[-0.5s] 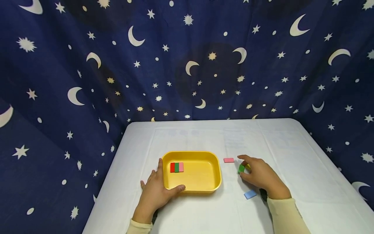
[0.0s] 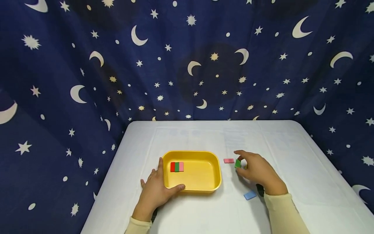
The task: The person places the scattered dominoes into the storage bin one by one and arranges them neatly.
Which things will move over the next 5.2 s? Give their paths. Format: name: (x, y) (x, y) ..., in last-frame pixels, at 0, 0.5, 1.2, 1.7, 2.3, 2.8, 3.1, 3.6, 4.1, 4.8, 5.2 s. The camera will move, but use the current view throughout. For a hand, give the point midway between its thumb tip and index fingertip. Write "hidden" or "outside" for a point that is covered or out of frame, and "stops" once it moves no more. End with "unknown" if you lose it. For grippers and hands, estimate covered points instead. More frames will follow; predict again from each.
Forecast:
green domino: (238, 164) (226, 155) (203, 149) (189, 148) (180, 153) (178, 159) (181, 162) (185, 165) stops
right hand: (242, 161) (231, 154) (208, 149) (194, 149) (184, 153) (182, 160) (185, 163) (191, 164) (190, 166) (190, 167) (187, 167)

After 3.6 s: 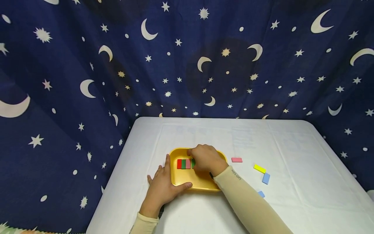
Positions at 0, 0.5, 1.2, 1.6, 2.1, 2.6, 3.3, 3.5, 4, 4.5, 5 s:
right hand: (199, 162) (198, 165) (197, 165) (194, 165) (206, 156) (234, 157) (246, 154) (246, 155) (245, 161) (243, 165) (241, 166)

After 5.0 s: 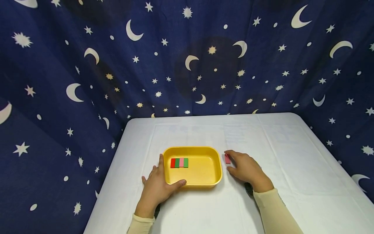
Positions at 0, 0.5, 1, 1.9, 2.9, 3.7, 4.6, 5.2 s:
pink domino: (227, 159) (228, 163) (227, 159) (213, 148) (185, 152) (190, 161) stops
right hand: (233, 160) (233, 162) (233, 157) (218, 147) (190, 153) (195, 159) (195, 163) (193, 163)

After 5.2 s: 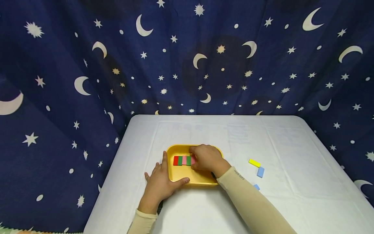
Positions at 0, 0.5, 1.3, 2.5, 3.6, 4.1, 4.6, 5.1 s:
right hand: (198, 162) (197, 160) (210, 155) (260, 180) (259, 187) stops

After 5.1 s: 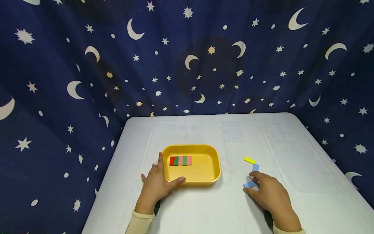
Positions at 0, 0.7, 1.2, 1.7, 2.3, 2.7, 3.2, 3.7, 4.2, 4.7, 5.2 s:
light blue domino: (249, 185) (240, 174) (222, 156) (207, 148) (192, 147) (188, 150) (192, 155) (194, 160) stops
right hand: (253, 185) (245, 172) (227, 156) (211, 148) (196, 148) (193, 151) (196, 156) (199, 160) (198, 160) stops

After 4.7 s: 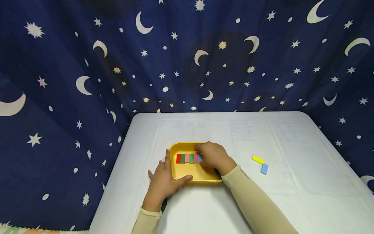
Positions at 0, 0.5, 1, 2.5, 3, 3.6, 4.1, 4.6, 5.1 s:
right hand: (205, 159) (203, 159) (201, 155) (263, 152) (264, 157) (266, 165) (269, 165) stops

